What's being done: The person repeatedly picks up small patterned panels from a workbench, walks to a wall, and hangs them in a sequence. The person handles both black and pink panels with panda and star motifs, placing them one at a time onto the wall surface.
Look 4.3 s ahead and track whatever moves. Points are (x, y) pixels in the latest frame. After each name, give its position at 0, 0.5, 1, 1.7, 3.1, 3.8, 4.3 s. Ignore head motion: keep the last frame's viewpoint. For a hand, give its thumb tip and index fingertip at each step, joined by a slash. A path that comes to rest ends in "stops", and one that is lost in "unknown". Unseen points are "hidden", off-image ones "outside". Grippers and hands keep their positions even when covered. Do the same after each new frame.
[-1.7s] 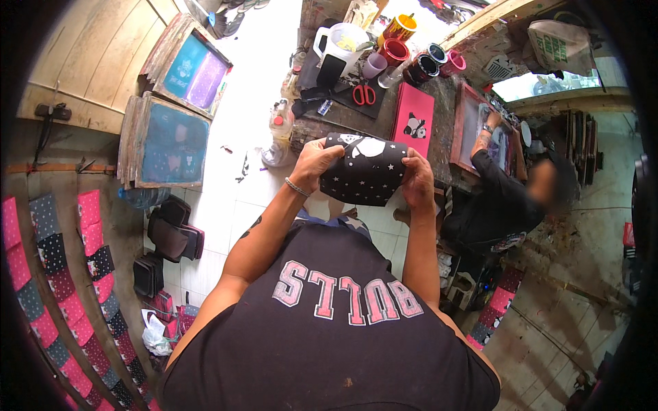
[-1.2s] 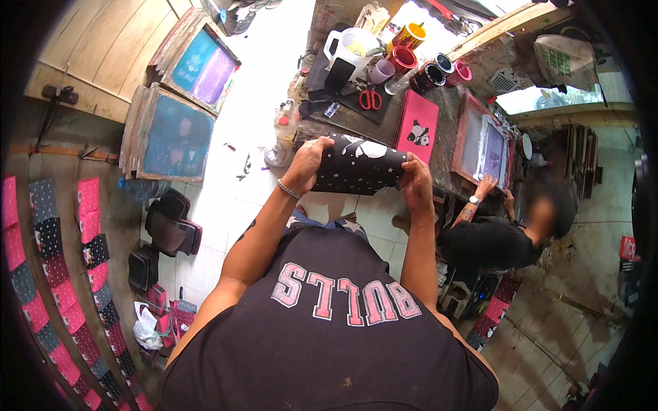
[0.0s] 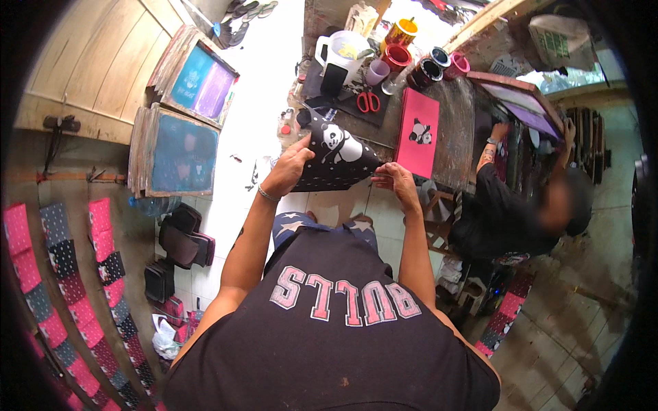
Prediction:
black panda panel: (335, 158) (311, 159) (330, 134) (348, 122) (432, 362) (463, 365) (454, 373)
maroon panda panel: hidden (432, 148) (424, 150) (442, 162) (365, 406) outside (434, 398)
left hand: (310, 154)/(317, 135) (283, 152)/(289, 143) (291, 134)/(298, 123) (327, 106)/(340, 103) (443, 354)/(444, 355) (469, 369)/(468, 368) (465, 378)/(464, 376)
right hand: (390, 164)/(381, 169) (391, 192)/(387, 193) (431, 174)/(425, 174) (447, 175)/(444, 175) outside/(359, 410) outside (432, 408)/(432, 406)

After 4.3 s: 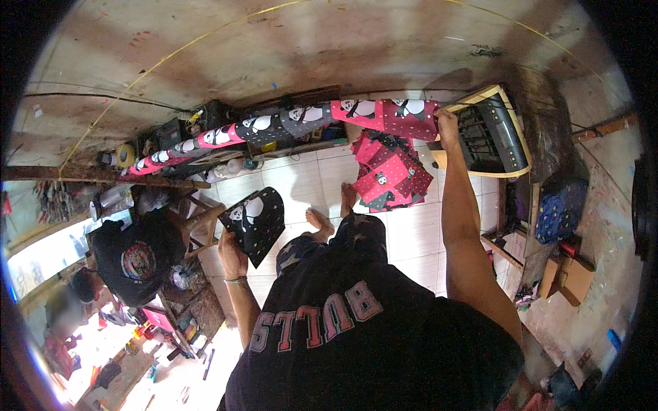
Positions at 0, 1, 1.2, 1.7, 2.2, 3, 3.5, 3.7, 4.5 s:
black panda panel: (254, 222) (361, 169) (426, 180) (458, 108) (447, 111) (446, 113) hidden hidden hidden
left hand: (231, 232)/(234, 225) (313, 164)/(325, 150) (309, 176)/(309, 167) (274, 253)/(271, 255) (261, 260)/(265, 259) (277, 298)/(284, 298) (284, 342)/(292, 343) (277, 348)/(289, 347) (266, 351)/(271, 348)
right hand: (436, 111)/(432, 112) (399, 165)/(392, 161) (440, 153)/(434, 151) (483, 116)/(480, 114) (478, 118)/(473, 118) (353, 174)/(355, 179) (258, 267)/(261, 265) (223, 279)/(225, 278) (196, 306)/(198, 305)

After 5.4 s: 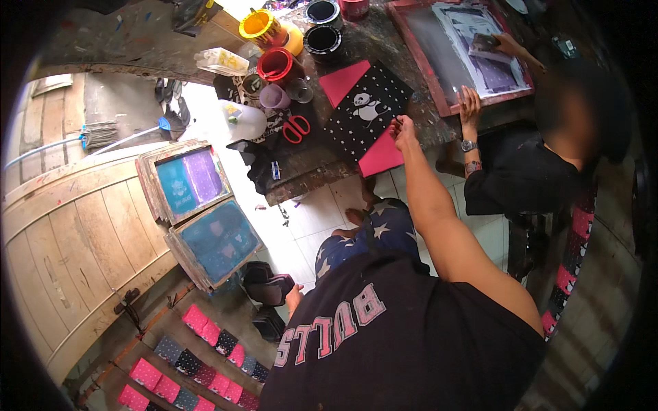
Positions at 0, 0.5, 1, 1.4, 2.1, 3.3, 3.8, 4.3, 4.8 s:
black panda panel: (368, 109) (357, 114) (278, 222) (261, 245) (253, 227) (267, 210) (275, 193) (298, 189) (396, 241)
gray panda panel: hidden hidden hidden hidden hidden (376, 107) (381, 104) (394, 135) (457, 272)
left hand: (299, 291)/(300, 285) (275, 245)/(281, 248) (240, 198)/(262, 186) (239, 211)/(256, 202) (227, 212)/(241, 205) (232, 214)/(244, 206) (242, 201)/(256, 188) (261, 186)/(274, 177) (367, 210)/(375, 212)
right hand: (399, 116)/(398, 117) (383, 110)/(380, 109) (347, 175)/(331, 166) (317, 197)/(304, 191) (384, 228)/(383, 229) (402, 161)/(399, 162) (399, 115)/(399, 114) (403, 131)/(407, 129) (472, 254)/(472, 250)

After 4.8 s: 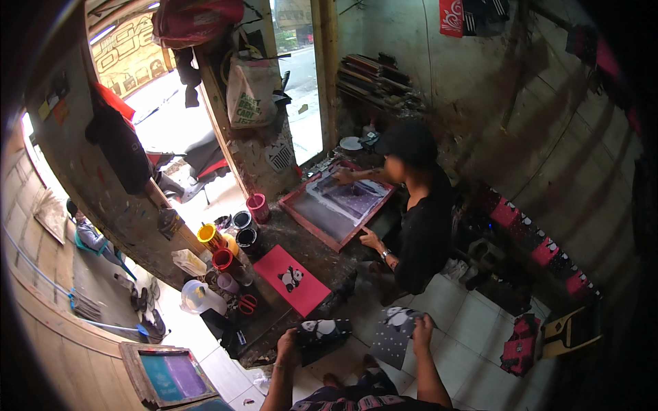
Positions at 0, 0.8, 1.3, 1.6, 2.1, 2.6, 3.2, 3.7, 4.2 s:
black panda panel: (323, 336) (461, 306) (494, 276) (506, 264) (472, 262) (474, 235) (520, 187) (533, 158) (530, 164)
gray panda panel: (397, 332) (518, 307) (529, 325) (534, 306) (532, 141) (506, 149) stops
left hand: (295, 329)/(303, 329) (446, 290)/(444, 292) (494, 263)/(490, 263) (494, 252)/(493, 259) (456, 254)/(459, 255) (464, 228)/(465, 229) (509, 177)/(507, 178) (514, 142)/(511, 141) (432, 332)/(429, 335)
right hand: (417, 320)/(415, 319) (521, 311)/(521, 314) (534, 334)/(533, 334) (537, 308)/(536, 310) (542, 147)/(540, 147) (521, 150)/(522, 149) (534, 189)/(530, 193) (541, 167)/(536, 167) (542, 172)/(538, 172)

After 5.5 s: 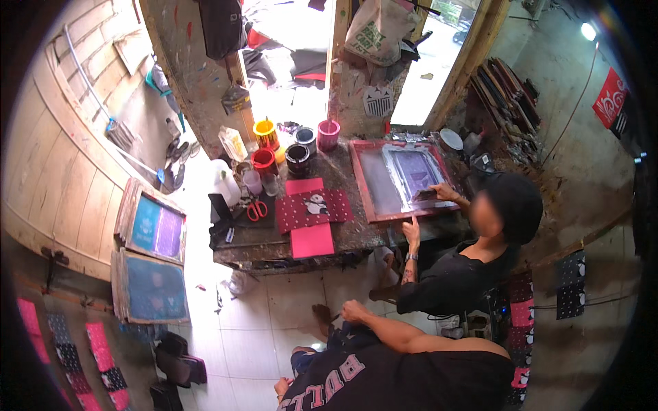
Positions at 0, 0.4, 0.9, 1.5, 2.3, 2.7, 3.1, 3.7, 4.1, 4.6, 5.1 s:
maroon panda panel: (314, 209) (314, 209) (314, 209) (314, 209) (313, 206) (291, 204) (242, 247) (231, 262) (233, 249) (225, 248) (228, 254)
left hand: (287, 378)/(284, 379) (241, 332)/(244, 333) (217, 312)/(219, 313) (216, 308)/(221, 310) (230, 296)/(234, 299) (234, 252)/(238, 252) (218, 235)/(227, 236) (214, 246)/(223, 248) (217, 251)/(219, 258) (196, 248)/(204, 248) (197, 256)/(205, 256)
right hand: (340, 313)/(345, 314) (333, 275)/(332, 278) (341, 320)/(342, 331) (340, 244)/(335, 247) (319, 216)/(316, 217) (293, 216)/(294, 216) (268, 234)/(265, 233) (262, 254)/(260, 253) (287, 255)/(284, 257) (341, 232)/(337, 234) (332, 224)/(329, 227)

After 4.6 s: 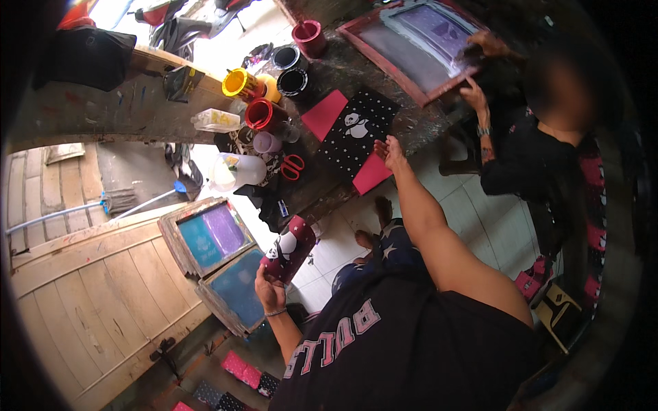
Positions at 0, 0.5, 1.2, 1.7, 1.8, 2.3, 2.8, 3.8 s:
maroon panda panel: (288, 250) (295, 250) (318, 239) (388, 259) (407, 257) (523, 268) (573, 231) (596, 220)
black panda panel: (358, 129) (355, 131) (428, 206) (464, 283) (477, 280) (536, 299) (580, 290) hidden
left hand: (261, 266)/(267, 258) (267, 269)/(273, 263) (302, 243)/(311, 238) (370, 243)/(378, 246) (387, 241)/(395, 245) (515, 249)/(516, 249) (566, 212)/(565, 218) (589, 206)/(589, 212)
right hand: (388, 136)/(384, 139) (374, 132)/(373, 137) (448, 204)/(449, 201) (491, 267)/(490, 267) (502, 271)/(500, 270) (544, 296)/(543, 294) (584, 291)/(583, 290) unknown

